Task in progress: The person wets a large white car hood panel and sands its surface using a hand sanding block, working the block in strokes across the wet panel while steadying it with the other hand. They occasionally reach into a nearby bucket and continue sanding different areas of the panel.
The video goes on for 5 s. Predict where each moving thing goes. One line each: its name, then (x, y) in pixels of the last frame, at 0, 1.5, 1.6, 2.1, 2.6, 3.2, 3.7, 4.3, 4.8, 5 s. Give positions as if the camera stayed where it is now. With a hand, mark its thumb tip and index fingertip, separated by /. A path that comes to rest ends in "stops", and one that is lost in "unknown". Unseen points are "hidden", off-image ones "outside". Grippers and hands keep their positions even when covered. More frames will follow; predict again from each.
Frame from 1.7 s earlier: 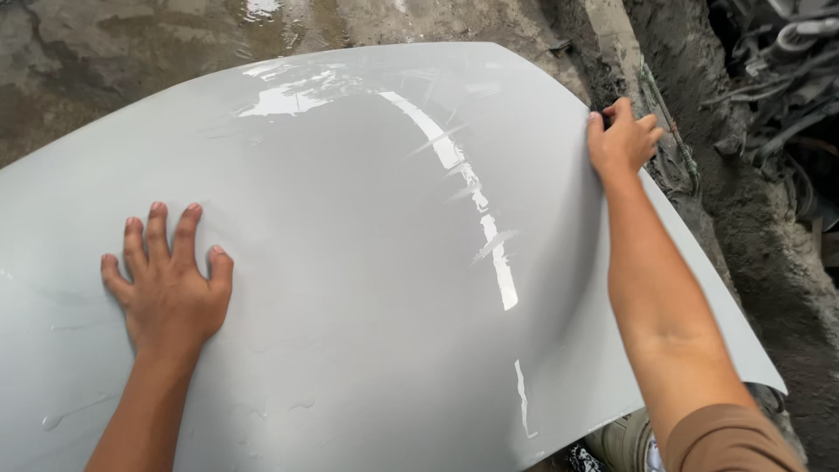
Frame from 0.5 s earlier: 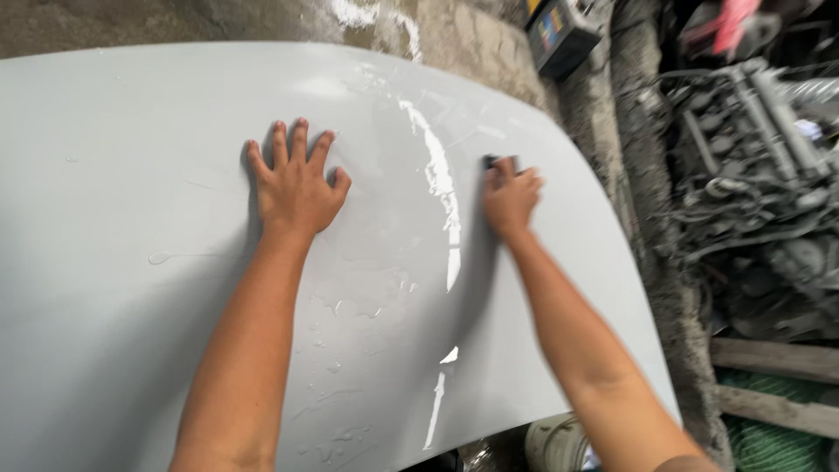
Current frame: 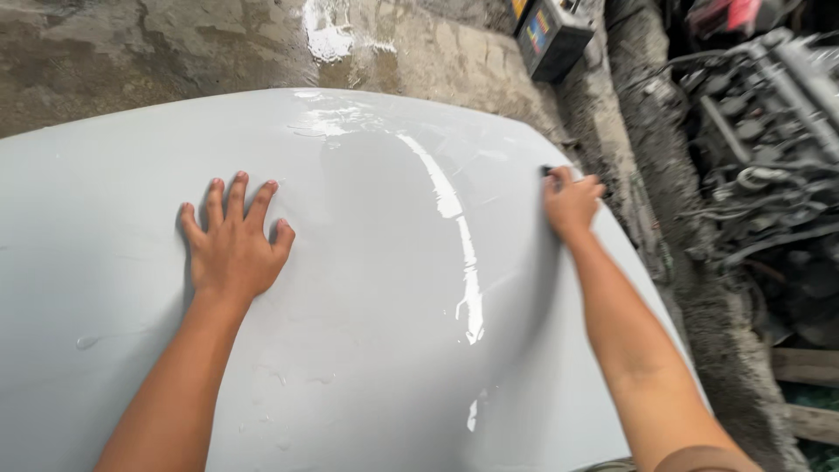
black and yellow folded sandpaper: (556, 174) (509, 203) (593, 203) (435, 259) (510, 246) (574, 199) (630, 227) (586, 244) (443, 279) (605, 254)
left hand: (279, 224)/(268, 183) (256, 235)/(245, 197) (258, 237)/(246, 198) (260, 235)/(249, 191) (258, 235)/(248, 196) (268, 237)/(258, 195) (269, 237)/(259, 194) (273, 229)/(262, 187) (278, 223)/(266, 183) (281, 226)/(268, 185)
right hand: (544, 173)/(551, 169) (508, 222)/(509, 210) (577, 205)/(585, 200) (443, 283)/(445, 265) (516, 266)/(519, 253) (567, 212)/(575, 203) (612, 222)/(624, 218) (572, 255)/(580, 247) (450, 302)/(455, 284) (596, 264)/(607, 255)

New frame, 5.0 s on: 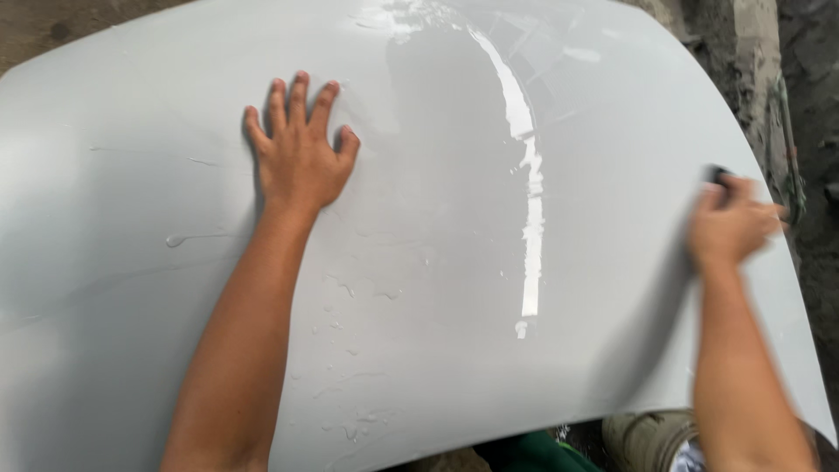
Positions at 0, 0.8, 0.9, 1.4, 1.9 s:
black and yellow folded sandpaper: (722, 180) (778, 205) (753, 200) (759, 227) (612, 273)
left hand: (344, 133)/(329, 86) (343, 134)/(330, 89) (342, 132)/(329, 86) (326, 139)/(314, 93) (324, 136)/(311, 90)
right hand: (707, 191)/(725, 181) (759, 201)/(781, 197) (734, 207)/(755, 199) (728, 231)/(747, 219) (607, 299)/(615, 282)

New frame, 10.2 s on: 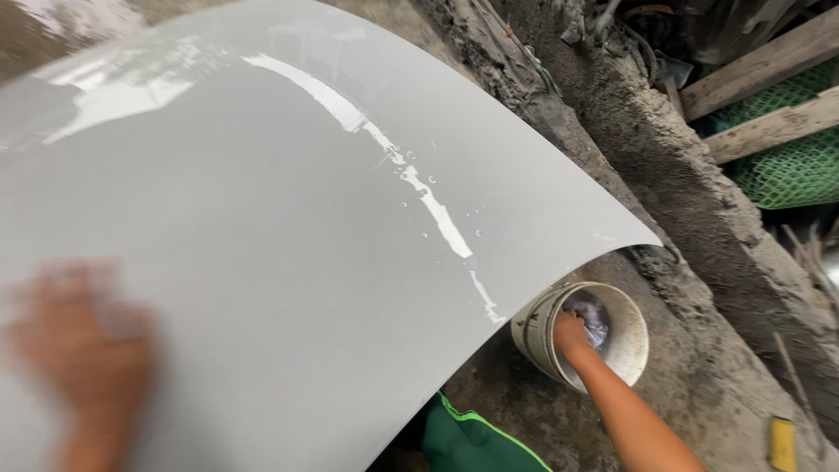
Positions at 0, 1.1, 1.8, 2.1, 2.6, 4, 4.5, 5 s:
black and yellow folded sandpaper: hidden (685, 323) (373, 257) (609, 181) (445, 142) (554, 138) (539, 189) (543, 188)
left hand: (200, 302)/(167, 259) (364, 276)/(341, 230) (307, 262)/(275, 223) (315, 267)/(282, 227) (315, 265)/(289, 224) (313, 274)/(288, 232) stops
right hand: (540, 322)/(552, 308) (663, 325)/(692, 313) (388, 277)/(382, 256) (584, 177)/(599, 165) (442, 160)/(448, 148) (536, 144)/(545, 131) (525, 206)/(537, 191) (534, 217)/(539, 195)

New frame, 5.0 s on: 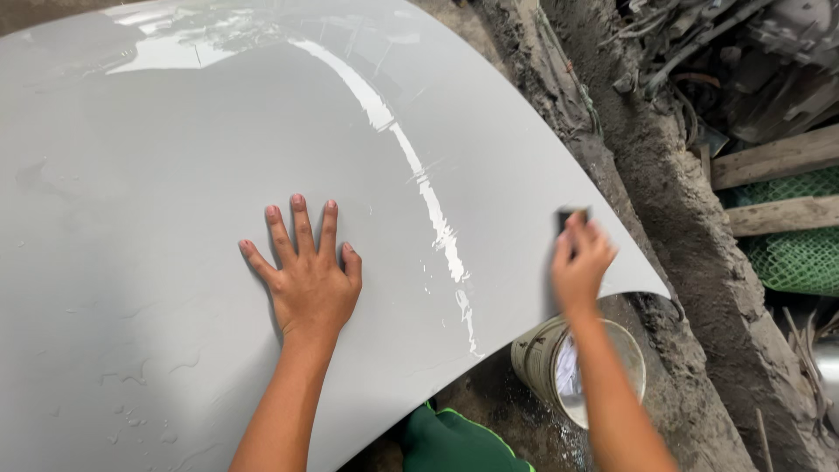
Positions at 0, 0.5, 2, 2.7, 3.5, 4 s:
black and yellow folded sandpaper: (573, 220) (618, 212) (583, 287) (664, 287) (545, 214) (562, 151)
right hand: (559, 245)/(567, 225) (609, 219)/(619, 206) (576, 302)/(588, 288) (653, 284)/(669, 276) (529, 238)/(539, 218) (545, 164)/(555, 147)

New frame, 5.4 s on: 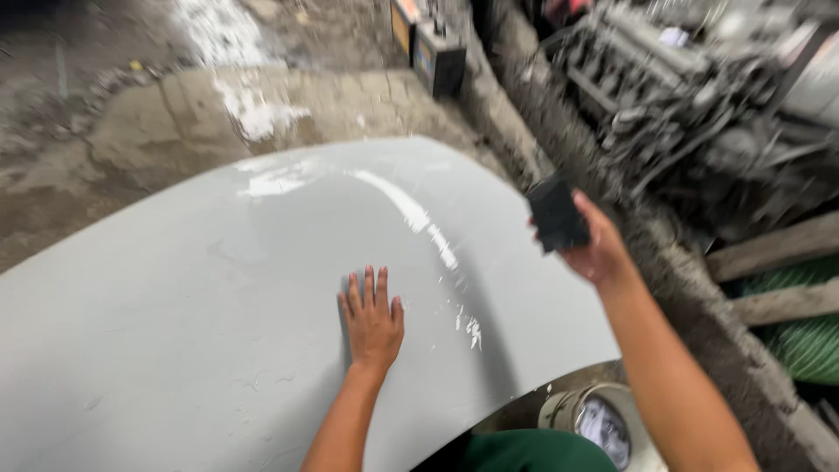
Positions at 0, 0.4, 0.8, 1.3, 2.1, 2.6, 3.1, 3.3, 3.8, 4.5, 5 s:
black and yellow folded sandpaper: (558, 215) (424, 312) (380, 344) (385, 356) (386, 314) (387, 292) (375, 356) (356, 360) (357, 374) (380, 375) (362, 374)
left hand: (403, 300)/(384, 268) (414, 317)/(415, 290) (361, 360)/(349, 312) (316, 374)/(351, 311) (552, 379)/(555, 349) (421, 361)/(425, 357) (344, 372)/(336, 340) (323, 380)/(321, 347) (363, 419)/(342, 349) (341, 386)/(358, 362) (362, 378)/(360, 366)
right hand: (578, 195)/(549, 191) (462, 283)/(428, 271) (410, 323)/(394, 304) (405, 326)/(394, 312) (420, 323)/(412, 281) (400, 286)/(391, 255) (419, 316)/(393, 301) (400, 326)/(379, 307) (373, 378)/(363, 348) (411, 333)/(376, 335) (368, 339)/(373, 343)

